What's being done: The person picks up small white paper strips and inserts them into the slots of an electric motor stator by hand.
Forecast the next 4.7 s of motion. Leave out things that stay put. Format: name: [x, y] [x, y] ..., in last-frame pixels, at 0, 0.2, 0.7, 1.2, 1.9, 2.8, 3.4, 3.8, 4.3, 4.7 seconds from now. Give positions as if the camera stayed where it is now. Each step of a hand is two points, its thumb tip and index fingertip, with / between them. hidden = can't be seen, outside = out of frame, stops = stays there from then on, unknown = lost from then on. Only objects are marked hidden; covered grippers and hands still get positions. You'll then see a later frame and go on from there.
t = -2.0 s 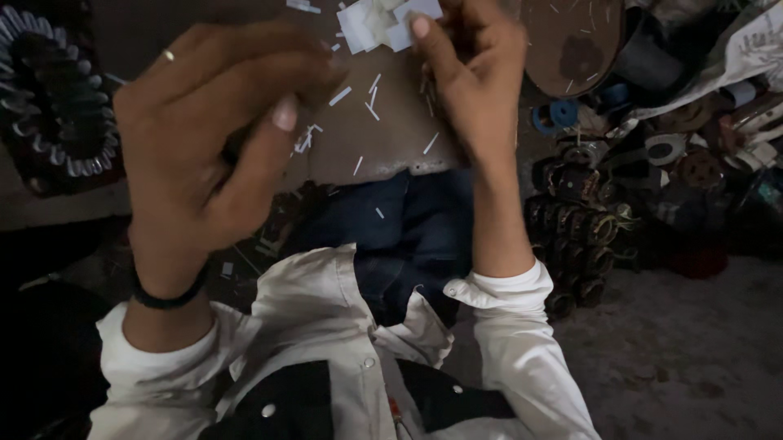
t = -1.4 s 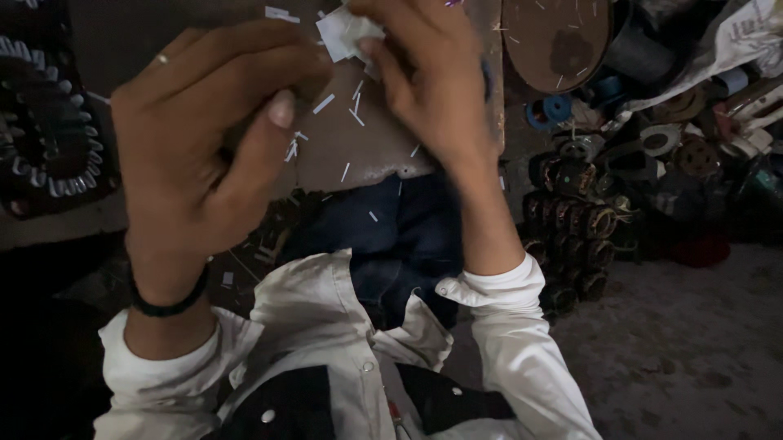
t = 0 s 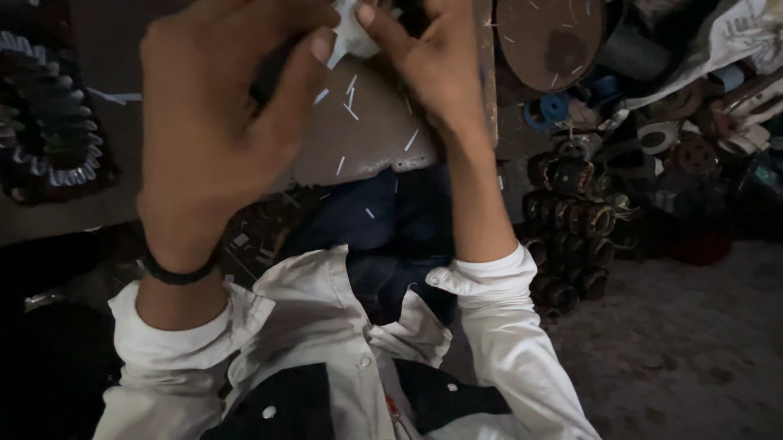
metal motor stator: hidden hidden hidden [272, 71] [272, 71] [266, 74] [262, 76] [250, 77] [261, 114] [264, 111]
pile of white paper pieces: [351, 33] [351, 27] [357, 15] [357, 15] [357, 15] [357, 15] [357, 15] [357, 15] [325, 38] [318, 41]
white paper slip: hidden hidden [389, 157] [379, 88] [373, 196] [328, 136] [293, 121] [283, 124] hidden hidden
left hand: [310, 43]/[322, 34] [302, 49]/[323, 29] [275, 45]/[291, 18] [299, 198]/[299, 205] [365, 204]/[367, 193] [298, 57]/[301, 47] [248, 93]/[261, 75] [249, 92]/[263, 69] [215, 135]/[270, 81] [224, 124]/[265, 77]
right hand: [365, 11]/[371, 7] outside/[375, 14] [397, 149]/[407, 139] [400, 96]/[406, 89] [406, 187]/[397, 184] [348, 148]/[349, 136] [293, 135]/[297, 110] [289, 143]/[296, 112] [324, 79]/[341, 43] [324, 103]/[316, 55]

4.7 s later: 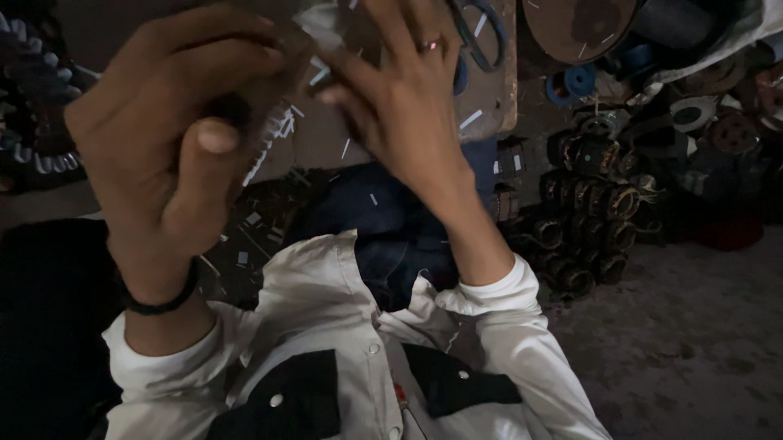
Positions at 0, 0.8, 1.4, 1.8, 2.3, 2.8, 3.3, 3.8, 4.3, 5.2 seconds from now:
metal motor stator: [259, 108] [220, 111] [151, 121] [183, 111] [260, 73] [227, 88] [264, 71] [264, 71] [264, 71] [274, 72]
pile of white paper pieces: [321, 24] [351, 46] [338, 24] [346, 26] [343, 30] [373, 24] stops
white paper slip: hidden hidden [271, 94] [320, 94] [320, 94] [326, 71] [364, 187] [371, 211] [336, 212] [311, 76]
left hand: [213, 126]/[260, 70] [176, 134]/[188, 77] [65, 214]/[62, 136] [117, 171]/[107, 106] [247, 121]/[243, 85] [236, 73]/[251, 57] [334, 168]/[323, 136] [354, 225]/[351, 207] [330, 212]/[332, 204] [220, 129]/[249, 62]
right hand: [328, 92]/[318, 41] [350, 108]/[353, 67] [300, 131]/[274, 76] [355, 108]/[356, 57] [367, 94]/[347, 73] [328, 145]/[335, 79] [390, 179]/[381, 172] [395, 193]/[389, 196] [358, 212]/[346, 195] [324, 82]/[328, 65]

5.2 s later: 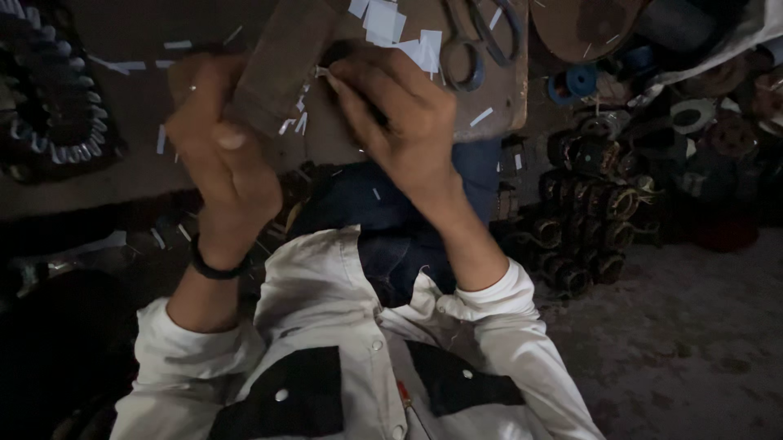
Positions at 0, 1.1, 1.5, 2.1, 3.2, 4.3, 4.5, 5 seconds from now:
metal motor stator: [284, 67] [267, 63] [274, 63] [274, 63] [274, 63] [279, 43] [274, 40] [259, 24]
white paper slip: hidden [404, 47] [388, 62] [361, 87] [372, 207] hidden hidden [308, 82]
left hand: [230, 125]/[258, 56] [214, 128]/[246, 50] [172, 183]/[151, 112] [336, 183]/[336, 173] [363, 213]/[367, 208] [324, 2]/[323, 37] [322, 2]/[329, 25] outside/[305, 16]
right hand: [334, 79]/[338, 61] [402, 69]/[426, 38] [368, 115]/[383, 59] [377, 98]/[362, 69] [404, 200]/[388, 195] [328, 99]/[332, 74] [323, 91]/[334, 69] [317, 98]/[326, 77]

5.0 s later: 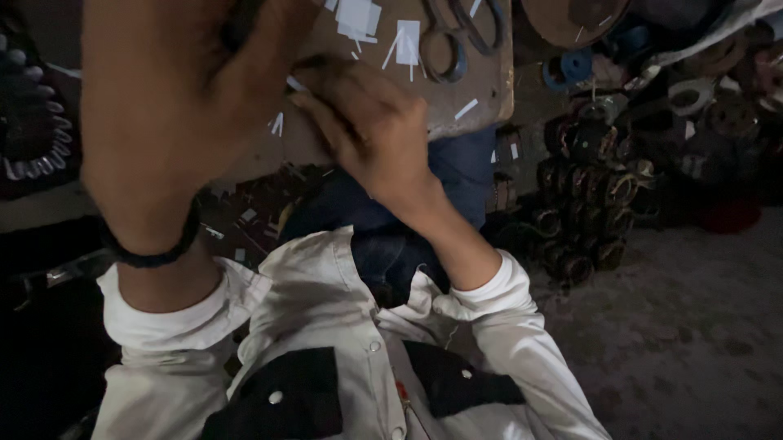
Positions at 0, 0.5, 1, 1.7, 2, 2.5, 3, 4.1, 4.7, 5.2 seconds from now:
metal motor stator: [242, 27] [256, 47] [268, 65] [257, 61] [257, 61] [257, 61] [253, 61] [277, 64] [276, 64] [248, 113]
white paper slip: [407, 42] [407, 42] [407, 42] [381, 190] [390, 181] [365, 214] [333, 112] [309, 106] [297, 84] hidden
left hand: outside/[284, 16] [280, 2]/[276, 31] [284, 50]/[288, 42] [381, 209]/[373, 181] [374, 197]/[373, 178] [357, 213]/[361, 213] [203, 114]/[225, 61] [216, 103]/[256, 22] [192, 108]/[254, 29] [175, 163]/[179, 114]
right hand: [304, 98]/[312, 77] [300, 89]/[313, 62] [400, 88]/[424, 41] [409, 176]/[402, 168] [410, 175]/[408, 177] [383, 205]/[370, 197] [350, 121]/[354, 105] [312, 118]/[325, 92] [316, 79]/[360, 37] [352, 94]/[365, 42]

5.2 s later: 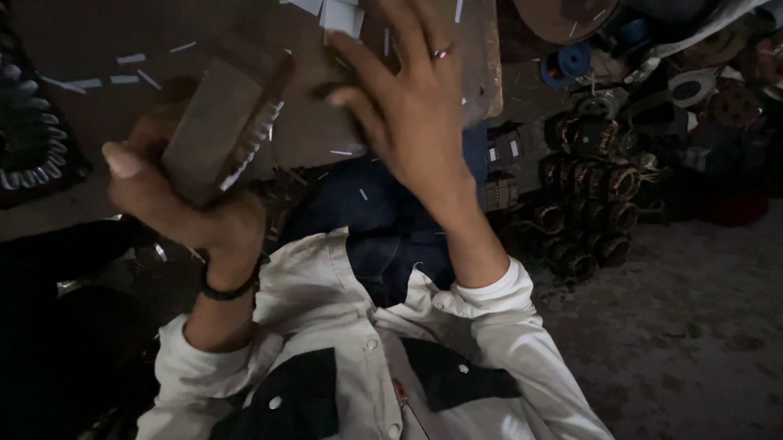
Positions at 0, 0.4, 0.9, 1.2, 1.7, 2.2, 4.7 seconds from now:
metal motor stator: [226, 122] [223, 120] [223, 120] [223, 120] [223, 120] [223, 90] [217, 105]
white paper slip: hidden [350, 138] [364, 194] [351, 210] [363, 137] [317, 97] hidden
left hand: [154, 177]/[157, 127] [234, 186]/[208, 147] [352, 201]/[350, 182] [341, 215]/[344, 212] [191, 218]/[181, 185] [179, 92]/[188, 153] [189, 81]/[167, 66]
right hand: [332, 97]/[340, 45] [345, 162]/[366, 156] [389, 181]/[385, 185] [373, 198]/[364, 196] [388, 140]/[377, 126] [334, 102]/[329, 87] [384, 41]/[390, 10]

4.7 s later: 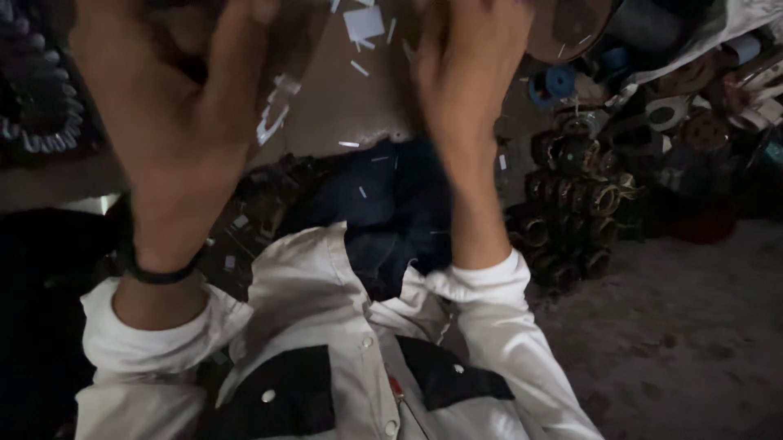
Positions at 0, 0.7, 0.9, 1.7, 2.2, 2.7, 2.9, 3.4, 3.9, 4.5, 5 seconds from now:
metal motor stator: [263, 61] [271, 38] [273, 53] [273, 53] [273, 53] [273, 53] [273, 53] [273, 53] [273, 53] [273, 53] [278, 60]
white paper slip: hidden hidden [335, 58] [355, 122] [366, 160] [385, 169] [380, 178] [380, 176] [386, 189] [398, 158] [286, 126]
left hand: [246, 31]/[224, 14] [212, 32]/outside [264, 176]/[251, 143] [327, 151]/[320, 133] [348, 166]/[338, 157] [373, 180]/[366, 166] [369, 189]/[366, 175] [364, 183]/[368, 169] [373, 191]/[375, 189] [365, 172]/[358, 174] [252, 31]/[255, 33]
right hand: [415, 26]/outside [331, 59]/outside [339, 122]/[353, 66] [339, 126]/[333, 95] [369, 159]/[374, 128] [401, 158]/[409, 155] [405, 165]/[406, 172] [396, 160]/[400, 157] [402, 173]/[401, 177] [415, 153]/[410, 142] [306, 139]/[309, 123]

